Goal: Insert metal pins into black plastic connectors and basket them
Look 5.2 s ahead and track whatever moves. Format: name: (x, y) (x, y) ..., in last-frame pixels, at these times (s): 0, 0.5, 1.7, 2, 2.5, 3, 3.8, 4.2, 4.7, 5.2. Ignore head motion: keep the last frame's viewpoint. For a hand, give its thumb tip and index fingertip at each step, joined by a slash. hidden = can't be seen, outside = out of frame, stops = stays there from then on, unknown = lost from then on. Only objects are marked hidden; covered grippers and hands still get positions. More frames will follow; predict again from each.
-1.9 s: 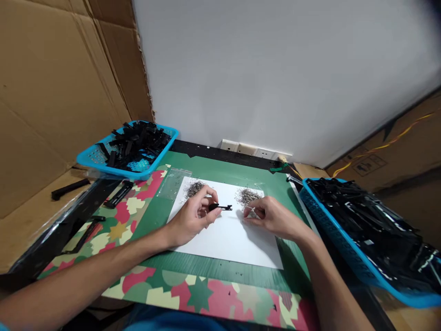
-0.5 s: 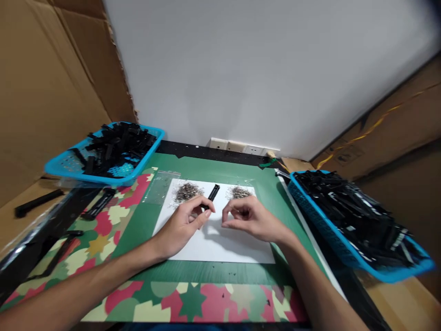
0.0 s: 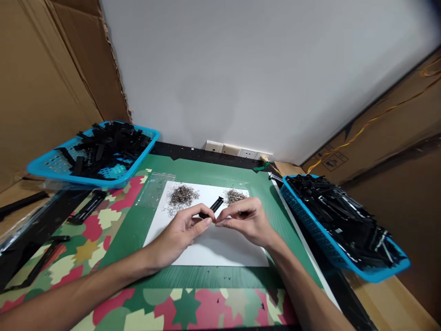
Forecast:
black plastic connector: (214, 207) (215, 220) (201, 198) (199, 196) (203, 197) (212, 219) stops
left hand: (215, 218)/(215, 222) (217, 223)/(213, 229) (207, 206)/(208, 213) (206, 205)/(207, 211) (205, 204)/(208, 209) (215, 223)/(213, 227) (216, 222)/(213, 227) (217, 226)/(214, 230) stops
right hand: (218, 225)/(217, 223) (216, 231)/(217, 226) (210, 212)/(208, 211) (210, 211)/(209, 213) (218, 205)/(218, 207) (222, 212)/(223, 216) (223, 213)/(223, 217) (223, 214)/(222, 217) (222, 214)/(222, 218) (227, 208)/(223, 212)

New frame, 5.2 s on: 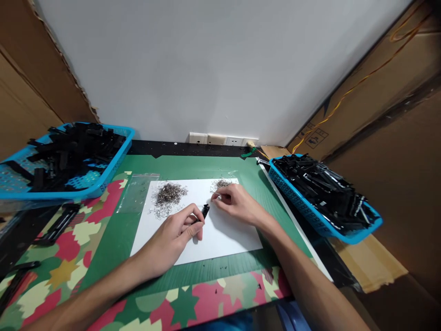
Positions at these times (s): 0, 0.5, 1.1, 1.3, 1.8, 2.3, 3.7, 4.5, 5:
black plastic connector: (204, 212) (203, 213) (202, 211) (202, 210) (201, 210) (202, 211) (202, 208) (154, 173) (173, 183)
thin metal pick tool: hidden (211, 202) (209, 210) (209, 210) (208, 208) hidden (220, 183) (190, 196) (193, 186)
left hand: (205, 220)/(201, 226) (206, 221)/(202, 226) (205, 219)/(201, 223) (205, 218)/(201, 221) (204, 216)/(198, 219) (204, 215)/(199, 220) (202, 214)/(199, 218) (157, 181)/(159, 183) (178, 193)/(183, 196)
right hand: (216, 200)/(212, 204) (210, 202)/(210, 208) (212, 206)/(217, 215) (212, 205)/(216, 215) (214, 205)/(213, 213) (216, 188)/(211, 190) (212, 187)/(213, 195) (186, 202)/(184, 205) (189, 191)/(192, 195)

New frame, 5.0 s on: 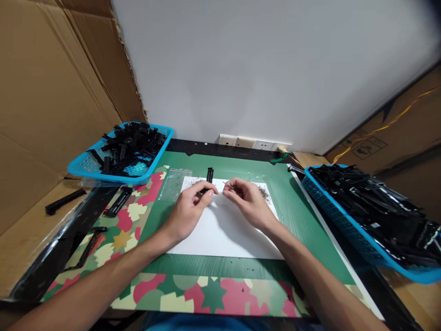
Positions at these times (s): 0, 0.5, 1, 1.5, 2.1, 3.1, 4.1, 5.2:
black plastic connector: (209, 179) (213, 182) (215, 180) (219, 187) (219, 189) (221, 193) stops
thin metal pick tool: (226, 185) (227, 193) (229, 203) (230, 215) (228, 211) (233, 207) (230, 209) (229, 212)
left hand: (214, 190)/(217, 193) (220, 195)/(223, 193) (213, 192)/(216, 193) (213, 203)/(214, 198) (216, 206)/(211, 203) (221, 204)/(214, 202) (219, 210)/(217, 204) (219, 206)/(213, 206)
right hand: (223, 190)/(224, 194) (223, 192)/(219, 192) (228, 192)/(224, 194) (223, 203)/(217, 204) (228, 201)/(217, 204) (233, 199)/(223, 198) (231, 203)/(224, 206) (228, 204)/(221, 209)

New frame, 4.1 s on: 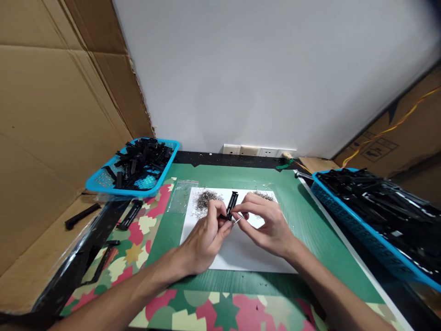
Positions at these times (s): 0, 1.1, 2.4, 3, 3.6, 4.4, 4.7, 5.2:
black plastic connector: (232, 205) (230, 205) (235, 208) (235, 210) (231, 210) (233, 217) (234, 214) (237, 218)
thin metal pick tool: (238, 220) (237, 223) (246, 217) (240, 225) (239, 228) (246, 226) (246, 226) (244, 214)
left hand: (227, 221)/(225, 215) (227, 217)/(221, 217) (230, 222)/(225, 220) (232, 225)/(229, 222) (226, 222)/(221, 222) (232, 223)/(226, 221) (232, 219)/(233, 211) (228, 223)/(233, 219)
right hand: (238, 214)/(232, 217) (236, 214)/(229, 220) (240, 213)/(235, 216) (239, 217)/(234, 223) (237, 217)/(230, 224) (244, 214)/(236, 221) (246, 213)/(238, 220) (248, 208)/(236, 209)

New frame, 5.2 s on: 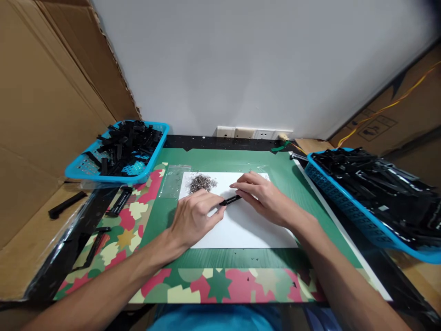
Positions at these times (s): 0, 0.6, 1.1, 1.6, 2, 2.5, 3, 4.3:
thin metal pick tool: (237, 196) (235, 184) (233, 185) (234, 193) (232, 200) (232, 201) (232, 207) (231, 187)
left hand: (221, 205)/(225, 201) (221, 207)/(224, 206) (222, 208)/(224, 208) (222, 207)/(225, 207) (223, 207)/(225, 207) (221, 207)/(224, 207) stops
right hand: (240, 190)/(229, 191) (225, 189)/(227, 196) (224, 189)/(229, 202) (234, 194)/(233, 200) (231, 202)/(228, 209) (231, 204)/(225, 210) (231, 207)/(228, 215) (225, 192)/(227, 194)

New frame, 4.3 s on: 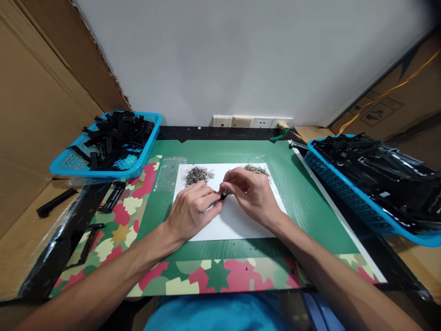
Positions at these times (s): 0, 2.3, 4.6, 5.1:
left hand: (219, 199)/(220, 202) (211, 189)/(224, 184) (134, 130)/(128, 124) (195, 170)/(203, 160)
right hand: (222, 183)/(225, 186) outside unknown

